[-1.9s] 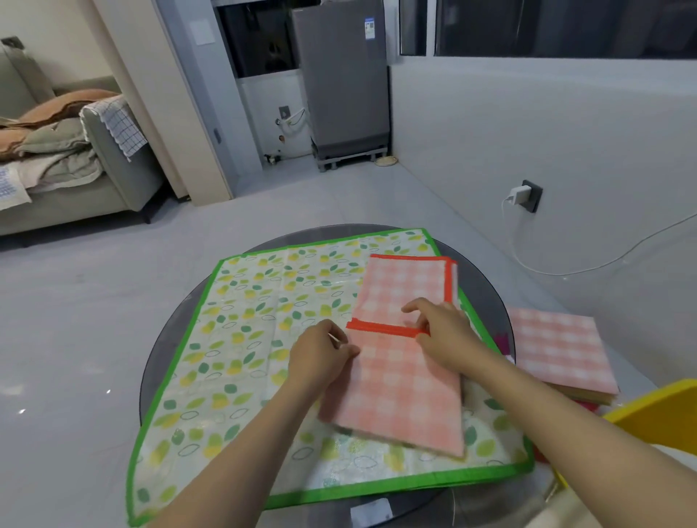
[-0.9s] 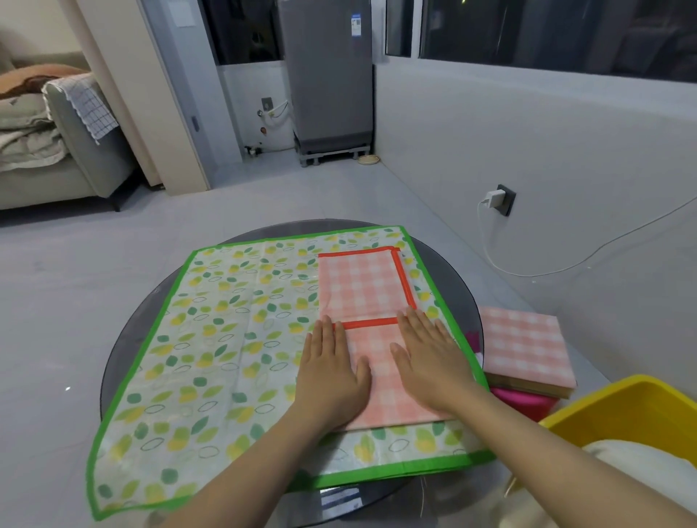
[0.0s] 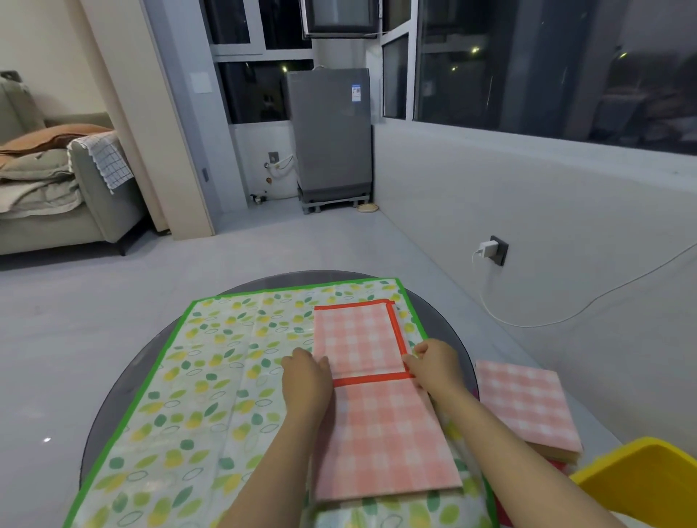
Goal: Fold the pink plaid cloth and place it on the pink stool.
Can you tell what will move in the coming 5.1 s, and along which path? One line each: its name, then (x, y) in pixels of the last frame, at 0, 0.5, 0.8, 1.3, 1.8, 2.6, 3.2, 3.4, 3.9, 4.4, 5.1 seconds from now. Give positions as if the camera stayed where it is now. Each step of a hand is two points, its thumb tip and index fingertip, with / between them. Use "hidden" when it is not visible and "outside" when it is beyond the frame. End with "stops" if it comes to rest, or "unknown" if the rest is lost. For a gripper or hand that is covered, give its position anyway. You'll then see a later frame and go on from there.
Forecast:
pink plaid cloth with red trim: (372, 390) (370, 386) (368, 383) (373, 403) (376, 425) (373, 433) (373, 428) (380, 429) (442, 348) (548, 308) (528, 386)
left hand: (321, 356)/(308, 359) (322, 353)/(317, 360) (316, 349)/(317, 353) (290, 350)/(314, 369) (315, 368)/(327, 376) (358, 392)/(343, 355) (323, 380)/(300, 372) (322, 372)/(314, 372) (383, 291)/(381, 289) (491, 303)/(492, 296) (490, 406)/(486, 387)
right hand: (407, 355)/(415, 357) (415, 355)/(409, 365) (413, 346)/(413, 346) (420, 340)/(408, 356) (404, 369)/(400, 361) (374, 389)/(382, 353) (397, 373)/(418, 356) (409, 364)/(421, 362) (494, 292)/(495, 296) (590, 313)/(590, 309) (566, 420)/(567, 405)

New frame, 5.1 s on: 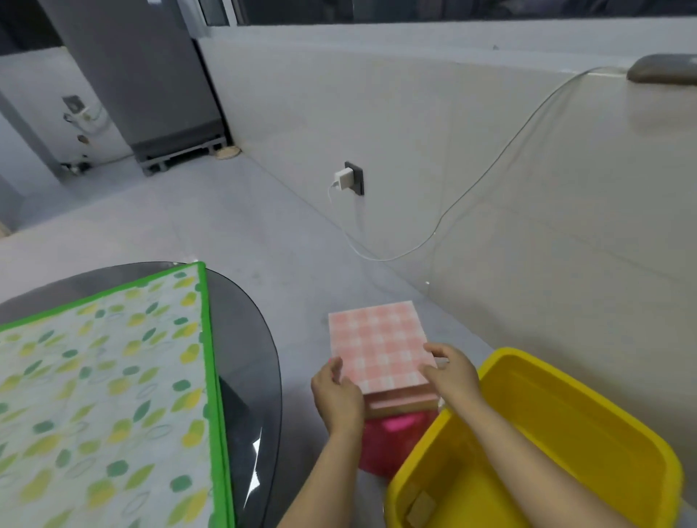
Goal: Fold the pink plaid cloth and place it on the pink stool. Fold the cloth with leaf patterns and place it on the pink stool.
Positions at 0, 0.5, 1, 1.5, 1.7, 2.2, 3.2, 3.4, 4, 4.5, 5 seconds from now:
pink plaid cloth with red trim: (379, 345) (378, 357) (379, 356) (372, 374) stops
leaf-patterned cloth with green trim: (98, 403) (98, 403) (98, 403) (98, 403) (98, 403) (98, 403) (106, 417) (99, 420) (77, 407) (109, 426) (126, 428)
left hand: (341, 383)/(338, 359) (343, 394)/(339, 375) (344, 394)/(341, 377) (305, 356)/(320, 328) (186, 435)/(210, 408) outside outside outside outside outside outside
right hand: (421, 367)/(423, 347) (422, 381)/(422, 360) (420, 383)/(423, 362) (356, 353)/(346, 334) (248, 437)/(224, 414) outside outside outside outside (6, 440)/outside (111, 416)/(116, 424)

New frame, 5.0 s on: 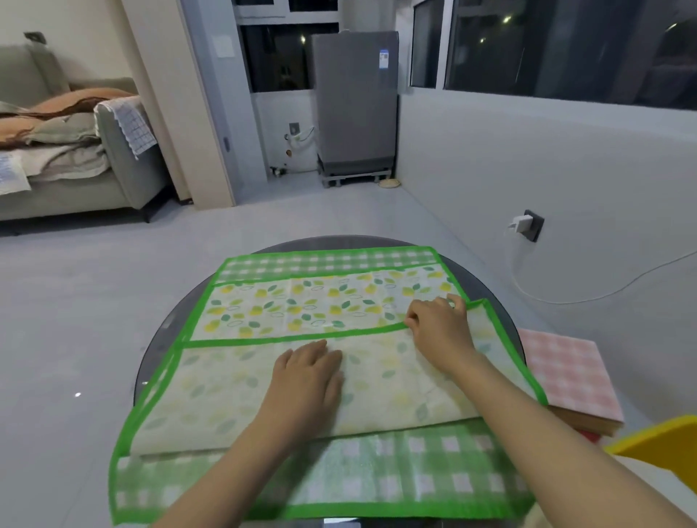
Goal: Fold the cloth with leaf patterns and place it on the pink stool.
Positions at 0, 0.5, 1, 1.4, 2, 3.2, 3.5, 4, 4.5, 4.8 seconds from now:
leaf-patterned cloth with green trim: (332, 348) (333, 340) (333, 341) (333, 337) (332, 339) (336, 347) (335, 353) (335, 346) (337, 366) (338, 376)
left hand: (341, 370)/(342, 350) (349, 380)/(343, 340) (344, 377)/(343, 339) (345, 378)/(343, 340) (330, 376)/(331, 340) (293, 287)/(296, 284) (305, 270)/(304, 267) (302, 254)/(298, 258) (289, 304)/(282, 304) (295, 388)/(289, 389)
right hand: (416, 312)/(411, 319) (368, 343)/(361, 327) (407, 367)/(403, 334) (451, 358)/(449, 328) (353, 367)/(348, 336) (360, 285)/(358, 273) (364, 269)/(364, 263) (365, 249)/(369, 251) (387, 285)/(393, 288) (395, 373)/(398, 372)

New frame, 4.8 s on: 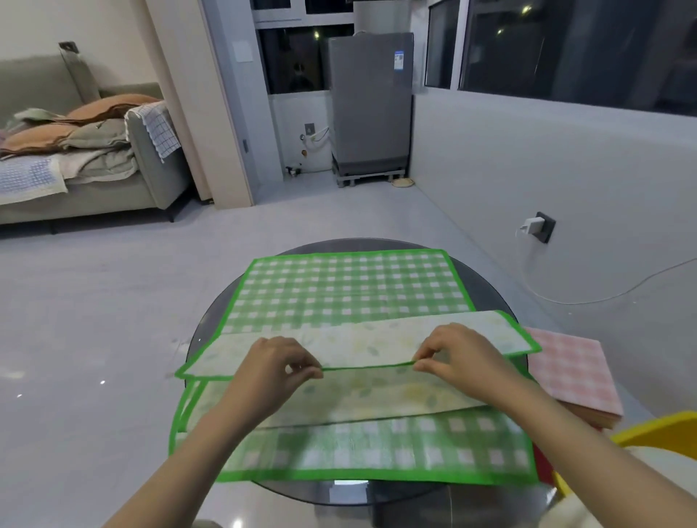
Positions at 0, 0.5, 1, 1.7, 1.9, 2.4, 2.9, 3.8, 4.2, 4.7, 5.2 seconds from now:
leaf-patterned cloth with green trim: (359, 365) (355, 369) (364, 368) (361, 374) (364, 376) (365, 374) (359, 374) (375, 369) (374, 368) (383, 359) (409, 372)
left hand: (325, 373)/(319, 374) (327, 415)/(323, 414) (360, 335)/(360, 313) (360, 341)/(359, 315) (360, 343)/(359, 315) (361, 340)/(359, 314) (345, 343)/(343, 317) (266, 352)/(243, 331) (230, 349)/(214, 338) (248, 290)/(250, 304) (367, 294)/(361, 302)
right hand: (409, 362)/(412, 362) (410, 400)/(415, 401) (412, 399)/(418, 403) (372, 337)/(372, 314) (407, 329)/(411, 306) (446, 319)/(457, 297) (364, 332)/(363, 310) (299, 376)/(297, 343) (297, 411)/(298, 347) (314, 391)/(315, 336) (406, 339)/(399, 334)

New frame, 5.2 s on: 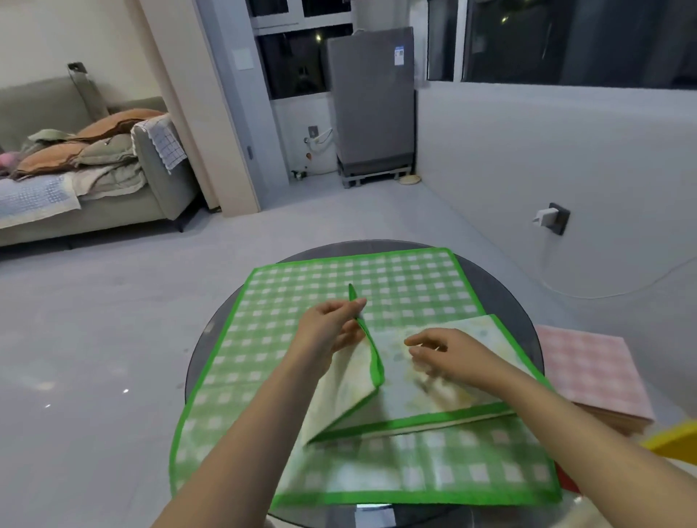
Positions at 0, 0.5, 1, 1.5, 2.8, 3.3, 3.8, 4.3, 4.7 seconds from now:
leaf-patterned cloth with green trim: (414, 383) (423, 375) (410, 377) (430, 372) (435, 369) (429, 365) (429, 360) (439, 384) (441, 397)
left hand: (365, 302)/(360, 310) (410, 337)/(389, 336) (389, 345)/(388, 338) (403, 374)/(383, 362) (409, 354)/(398, 360) (381, 327)/(370, 336) (376, 320)/(376, 328) (355, 323)/(375, 343) (382, 346)/(394, 350)
right hand: (409, 348)/(402, 343) (403, 378)/(412, 352) (414, 389)/(412, 349) (459, 344)/(434, 322) (465, 359)/(454, 337) (463, 329)/(474, 330) (464, 324)/(470, 327) (488, 316)/(470, 332) (464, 347)/(463, 337)

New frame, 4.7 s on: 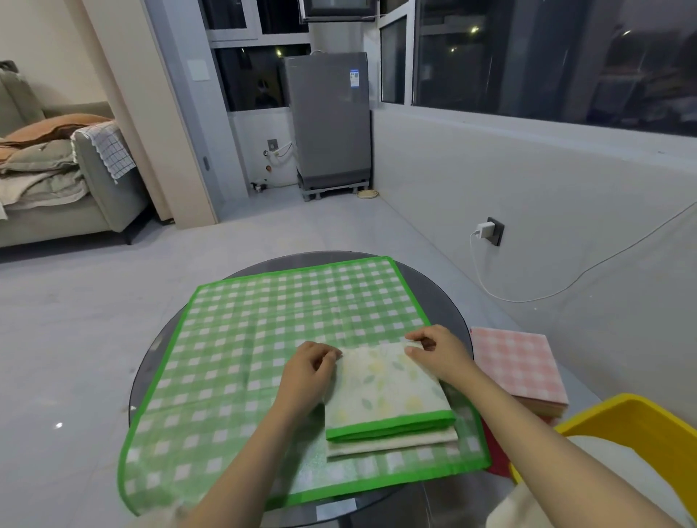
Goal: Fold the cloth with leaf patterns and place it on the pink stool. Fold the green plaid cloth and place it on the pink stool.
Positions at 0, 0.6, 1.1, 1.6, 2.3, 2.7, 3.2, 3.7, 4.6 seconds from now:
leaf-patterned cloth with green trim: (386, 394) (383, 407) (378, 403) (384, 395) (476, 292) (529, 288) (518, 342) (511, 360) (515, 360)
left hand: (331, 350)/(342, 353) (369, 362)/(369, 335) (363, 365)/(333, 339) (340, 355)/(325, 350) (436, 253)/(436, 253) (497, 262)/(495, 271) (488, 351)/(474, 337) (481, 373)/(477, 361) (507, 336)/(499, 327)
right hand: (406, 348)/(406, 338) (386, 356)/(378, 333) (388, 359)/(411, 331) (414, 345)/(425, 338) (539, 258)/(538, 261) (586, 272)/(583, 280) (556, 358)/(563, 350) (550, 382)/(553, 378) (553, 353)/(553, 343)

